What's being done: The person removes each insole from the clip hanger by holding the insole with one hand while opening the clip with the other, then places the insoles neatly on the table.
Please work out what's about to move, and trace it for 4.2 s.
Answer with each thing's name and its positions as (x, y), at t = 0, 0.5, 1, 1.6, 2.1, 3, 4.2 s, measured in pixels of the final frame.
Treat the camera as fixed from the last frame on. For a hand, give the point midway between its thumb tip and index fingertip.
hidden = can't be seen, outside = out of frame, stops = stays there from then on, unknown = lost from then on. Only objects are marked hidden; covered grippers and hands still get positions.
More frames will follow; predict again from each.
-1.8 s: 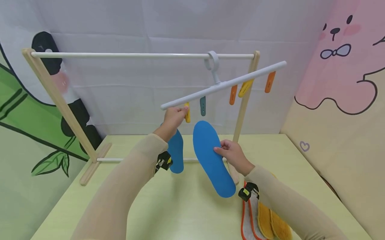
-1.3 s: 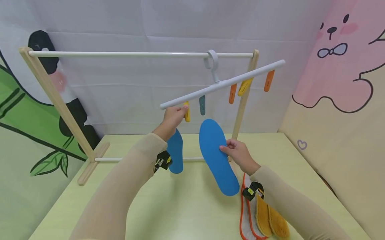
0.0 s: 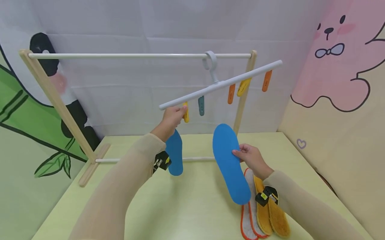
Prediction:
blue insole: (230, 163) (235, 169) (239, 165) (253, 167) (262, 171) (270, 182) (277, 188)
right hand: (228, 150) (232, 155) (239, 155) (254, 159) (261, 162) (270, 171) (278, 178)

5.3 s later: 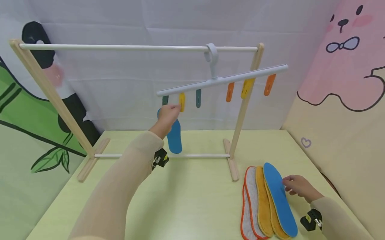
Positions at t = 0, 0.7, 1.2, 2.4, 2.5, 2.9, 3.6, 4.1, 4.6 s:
blue insole: (174, 135) (175, 128) (180, 136) (185, 150) (184, 151) (188, 153) (183, 154) (187, 156) (185, 157)
left hand: (175, 107) (158, 101) (162, 106) (166, 110) (167, 110) (169, 112) (169, 117) (171, 117) (165, 111)
right hand: (277, 182) (266, 174) (252, 171) (230, 164) (227, 163) (221, 162) (209, 152) (198, 148) (191, 149)

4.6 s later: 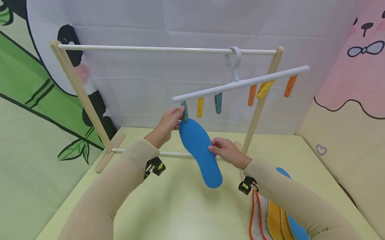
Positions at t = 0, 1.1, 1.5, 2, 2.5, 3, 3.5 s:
blue insole: (200, 151) (198, 151) (197, 151) (199, 151) (200, 153) (205, 153) (215, 155)
right hand: (203, 148) (196, 139) (196, 139) (197, 138) (199, 140) (205, 140) (214, 142)

